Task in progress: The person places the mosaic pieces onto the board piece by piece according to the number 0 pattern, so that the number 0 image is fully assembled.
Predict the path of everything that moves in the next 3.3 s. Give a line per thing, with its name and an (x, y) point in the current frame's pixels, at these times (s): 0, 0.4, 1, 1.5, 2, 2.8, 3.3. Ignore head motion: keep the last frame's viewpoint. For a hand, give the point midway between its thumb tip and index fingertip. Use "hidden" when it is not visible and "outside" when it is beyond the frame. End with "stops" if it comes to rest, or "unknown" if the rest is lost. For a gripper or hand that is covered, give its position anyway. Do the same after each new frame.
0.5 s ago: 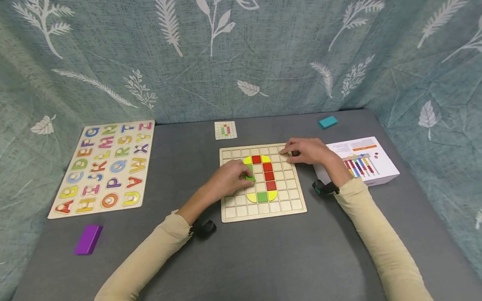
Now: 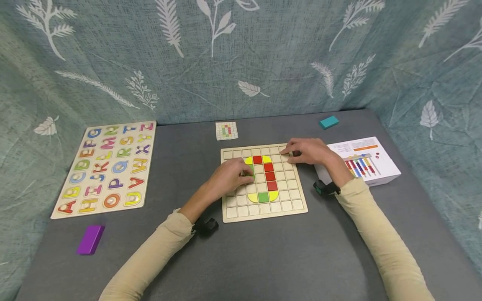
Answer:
green square mosaic tile: hidden hidden (206, 192) (206, 192) (206, 192) (240, 189) (251, 188)
left hand: (245, 179) (245, 181) (200, 182) (195, 184) (200, 191) (235, 190) (245, 188)

